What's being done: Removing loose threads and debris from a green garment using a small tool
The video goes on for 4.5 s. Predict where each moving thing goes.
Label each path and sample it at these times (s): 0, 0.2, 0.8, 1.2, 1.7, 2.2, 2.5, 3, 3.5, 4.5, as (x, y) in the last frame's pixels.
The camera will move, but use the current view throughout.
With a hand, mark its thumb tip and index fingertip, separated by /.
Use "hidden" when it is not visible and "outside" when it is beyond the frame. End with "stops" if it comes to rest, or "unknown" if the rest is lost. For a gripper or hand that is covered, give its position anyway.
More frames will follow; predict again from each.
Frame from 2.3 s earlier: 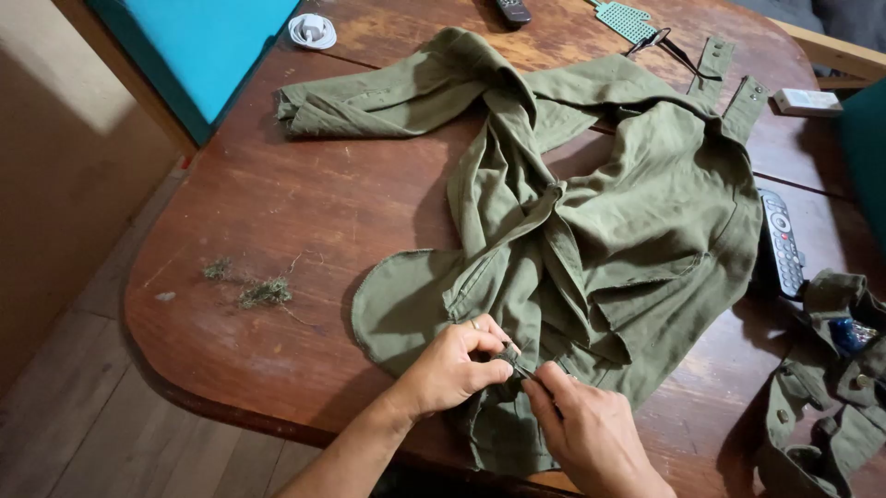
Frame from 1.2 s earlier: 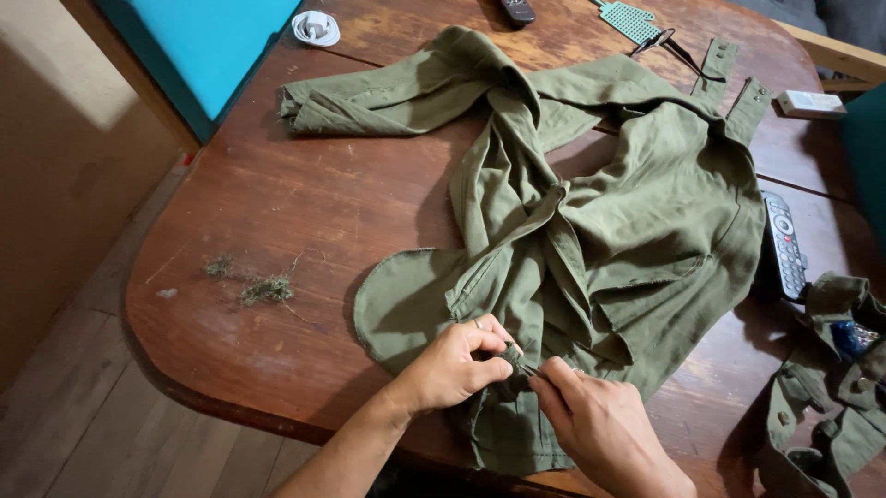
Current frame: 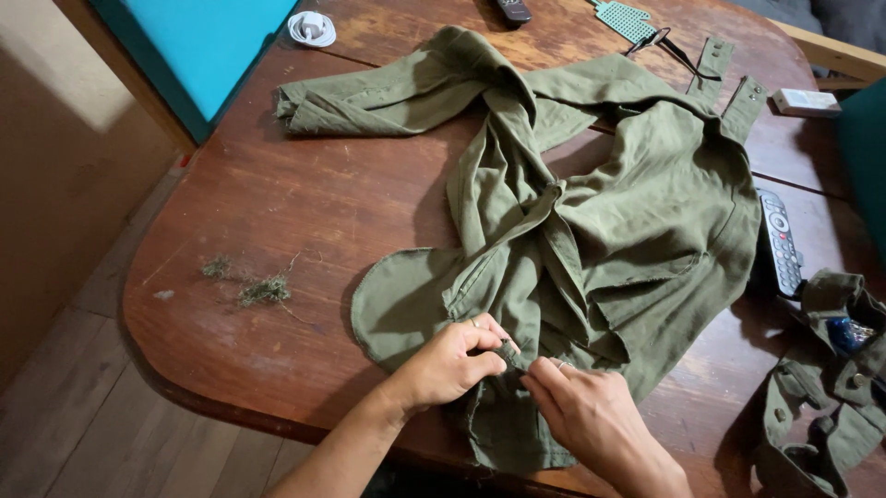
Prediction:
blue-handled thread snips: (523, 372) (524, 371) (553, 377) (536, 378) (533, 374) (531, 374) (531, 375) (530, 373) (527, 372) (544, 385)
right hand: (526, 380)/(544, 389) (528, 374)/(545, 386) (551, 390)/(565, 403) (534, 390)/(555, 402) (529, 381)/(550, 397) (523, 383)/(538, 397) (523, 385)/(538, 401) (523, 382)/(541, 396) (524, 376)/(533, 382) (529, 386)/(536, 380)

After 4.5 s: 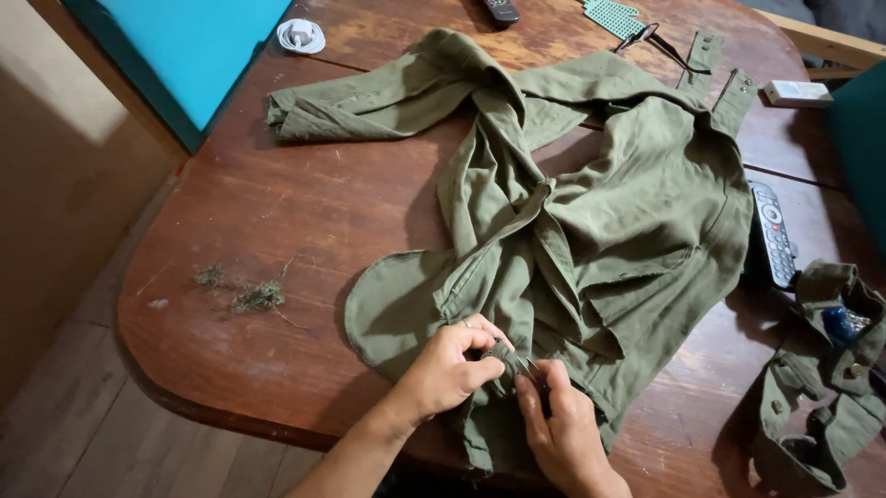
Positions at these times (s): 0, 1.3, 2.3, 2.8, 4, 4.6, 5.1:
left hand: (499, 365)/(495, 377) (500, 369)/(501, 376) (501, 365)/(509, 364) (501, 362)/(511, 356) (503, 366)/(510, 363) (510, 358)/(506, 367) (505, 368)/(507, 369)
right hand: (521, 383)/(528, 377) (519, 387)/(540, 400) (514, 382)/(538, 395) (512, 379)/(520, 387) (516, 382)/(531, 388) (519, 386)/(533, 392) (521, 376)/(537, 383)

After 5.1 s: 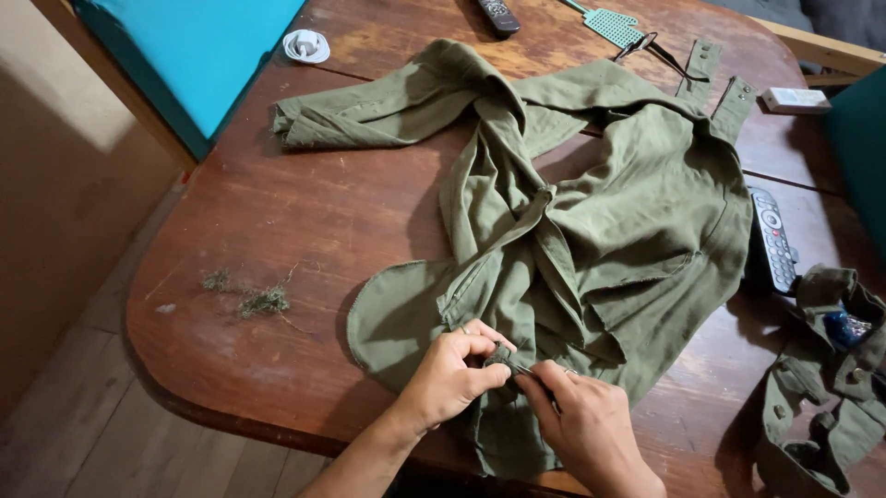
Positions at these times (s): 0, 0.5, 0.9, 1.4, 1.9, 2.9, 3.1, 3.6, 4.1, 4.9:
olive green jacket: (568, 246) (566, 246) (567, 247) (565, 247) (567, 249) (567, 255) (563, 258) (557, 261) (563, 249) (563, 244)
blue-handled thread snips: (536, 380) (525, 374) (535, 375) (524, 369) (526, 382) (552, 398) (541, 470) (501, 493) (548, 422) (544, 429)
left hand: (506, 371)/(509, 373) (506, 373)/(502, 379) (507, 371)/(515, 365) (507, 371)/(514, 368) (504, 375)/(511, 370) (483, 359)/(503, 370) (460, 377)/(474, 390) (452, 391)/(451, 375) (475, 420)/(490, 413) (482, 378)/(463, 366)
right hand: (522, 380)/(538, 386) (523, 379)/(547, 393) (517, 379)/(542, 394) (519, 380)/(536, 385) (514, 388)/(529, 392) (534, 390)/(535, 387) (496, 479)/(512, 434) (457, 497)/(470, 470) (507, 404)/(518, 402) (520, 403)/(525, 390)

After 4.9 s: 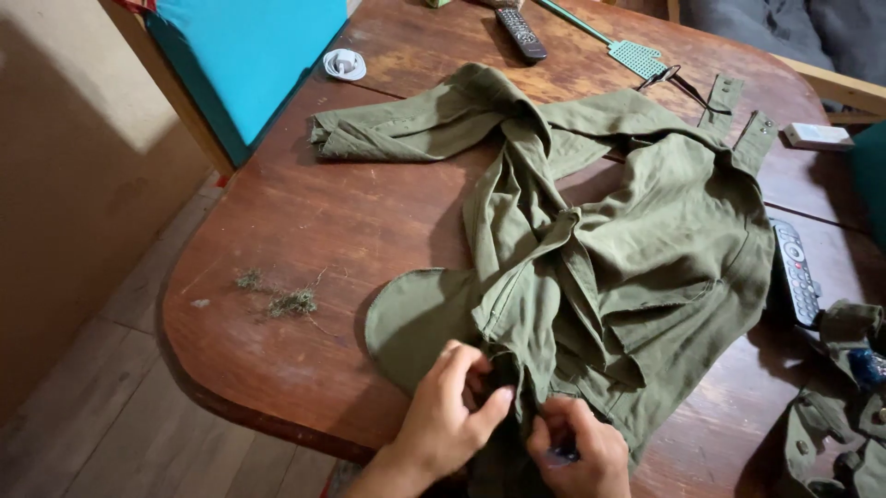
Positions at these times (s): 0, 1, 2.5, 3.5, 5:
olive green jacket: (590, 266) (576, 257) (606, 283) stops
blue-handled thread snips: (563, 450) (588, 244) (642, 369) (623, 340) (588, 427)
left hand: (507, 392)/(487, 379) (521, 387)/(540, 337) (556, 393)/(557, 386) (555, 384)/(545, 382) (537, 385)/(531, 385)
right hand: (540, 421)/(545, 408) (595, 266)/(561, 247) (598, 357)/(597, 351) (575, 341)/(586, 331) (572, 387)/(544, 416)

